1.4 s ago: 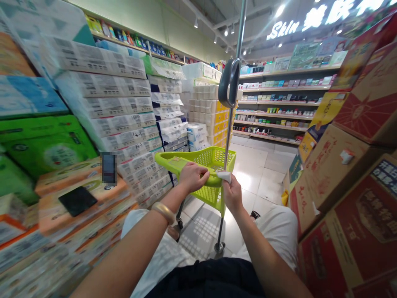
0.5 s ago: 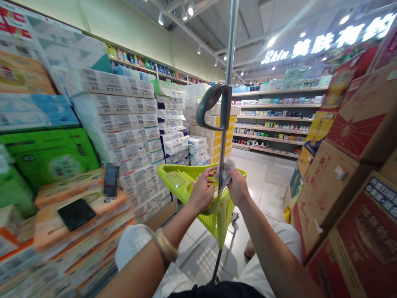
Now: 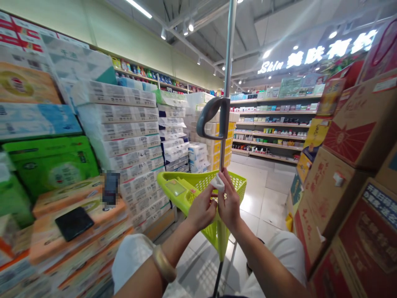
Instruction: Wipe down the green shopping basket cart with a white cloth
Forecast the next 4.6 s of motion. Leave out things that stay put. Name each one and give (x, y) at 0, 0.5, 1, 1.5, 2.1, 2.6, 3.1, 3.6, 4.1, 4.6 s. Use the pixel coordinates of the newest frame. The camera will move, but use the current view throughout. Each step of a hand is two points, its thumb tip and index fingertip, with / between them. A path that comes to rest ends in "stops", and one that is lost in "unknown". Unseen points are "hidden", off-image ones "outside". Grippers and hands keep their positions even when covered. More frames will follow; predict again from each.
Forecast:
green shopping basket cart: (208, 204) (205, 204) (204, 201) (202, 202) (206, 198) (204, 198) (203, 199) (202, 201) stops
white cloth: (218, 184) (229, 158) (224, 161) (228, 163) (236, 117) (204, 121) (206, 121) (219, 139) (207, 171) (200, 181)
left hand: (214, 203)/(221, 184) (213, 202)/(214, 177) (216, 180)/(217, 159) (215, 181)/(218, 164) (209, 149)/(208, 127) (208, 150)/(205, 129) (209, 144)/(207, 130) (202, 130)/(196, 130) (183, 129)/(182, 128) (167, 127)/(168, 128)
right hand: (221, 190)/(219, 176) (225, 160)/(222, 154) (221, 167)/(222, 152) (225, 168)/(229, 156) (229, 116)/(228, 112) (204, 126)/(193, 121) (212, 126)/(198, 114) (217, 129)/(210, 134) (204, 165)/(201, 168) (196, 181)/(193, 184)

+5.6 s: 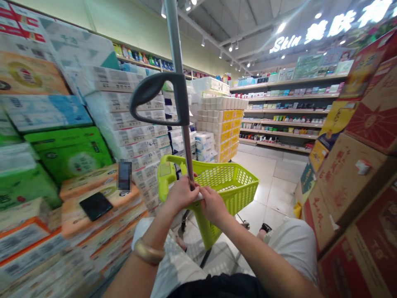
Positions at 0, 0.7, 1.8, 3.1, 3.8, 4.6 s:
left hand: (199, 188)/(198, 185) (201, 195)/(196, 186) (200, 195)/(193, 183) (193, 191)/(191, 187) stops
right hand: (204, 200)/(196, 192) (204, 206)/(201, 188) (202, 203)/(198, 203) (216, 200)/(203, 191) (211, 199)/(200, 193) (212, 201)/(203, 193)

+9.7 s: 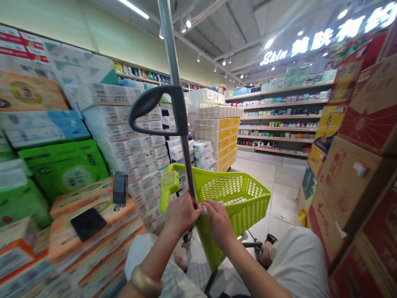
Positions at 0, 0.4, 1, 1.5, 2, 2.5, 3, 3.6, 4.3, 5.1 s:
white cloth: (204, 209) (204, 208) (204, 208) (205, 207) (211, 207) (213, 209) (213, 210) (220, 208) (222, 206) (218, 208)
left hand: (197, 204)/(192, 192) (197, 204)/(191, 194) (196, 204)/(192, 195) (195, 203)/(190, 191) (190, 200)/(181, 179) (208, 223)/(209, 210) stops
right hand: (212, 214)/(201, 205) (214, 213)/(203, 204) (213, 212)/(202, 204) (216, 212)/(204, 203) (220, 213)/(211, 204) (221, 214)/(211, 205) (221, 215)/(211, 207) (227, 213)/(218, 206) stops

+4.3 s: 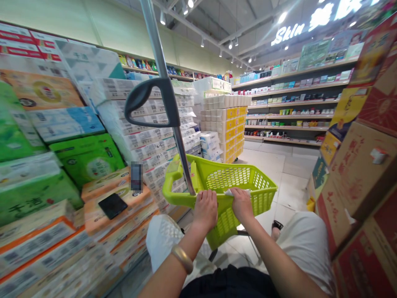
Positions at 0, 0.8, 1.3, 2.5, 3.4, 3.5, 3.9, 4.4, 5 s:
white cloth: (229, 192) (225, 194) (220, 194) (232, 193) (221, 194) (228, 195) (221, 197) (225, 202) (221, 200)
right hand: (235, 198)/(227, 191) (234, 199)/(224, 192) (230, 199)/(219, 192) (237, 197)/(229, 191) (230, 200)/(223, 190) (235, 200)/(228, 191) (228, 204)/(222, 197) (230, 205)/(224, 199) (226, 206)/(219, 198)

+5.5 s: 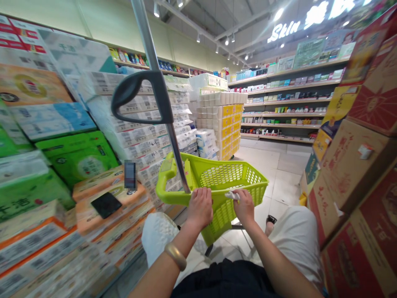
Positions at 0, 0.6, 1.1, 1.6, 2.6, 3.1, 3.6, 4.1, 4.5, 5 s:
white cloth: (232, 195) (230, 197) (231, 188) (226, 191) (217, 193) (215, 193) (218, 191) (226, 190) (233, 190) (233, 191)
left hand: (210, 206)/(211, 192) (210, 207)/(211, 192) (209, 207)/(210, 193) (210, 207)/(210, 193) (210, 207)/(210, 194) (209, 206)/(209, 193) (205, 204)/(207, 191) (203, 202)/(204, 192) stops
right hand: (236, 200)/(231, 193) (233, 199)/(229, 195) (235, 193)/(231, 187) (232, 195)/(224, 188) (224, 200)/(216, 191) (223, 201)/(215, 190) (222, 201)/(216, 189) (230, 198)/(225, 187) (236, 197)/(231, 187) (238, 198)/(231, 188)

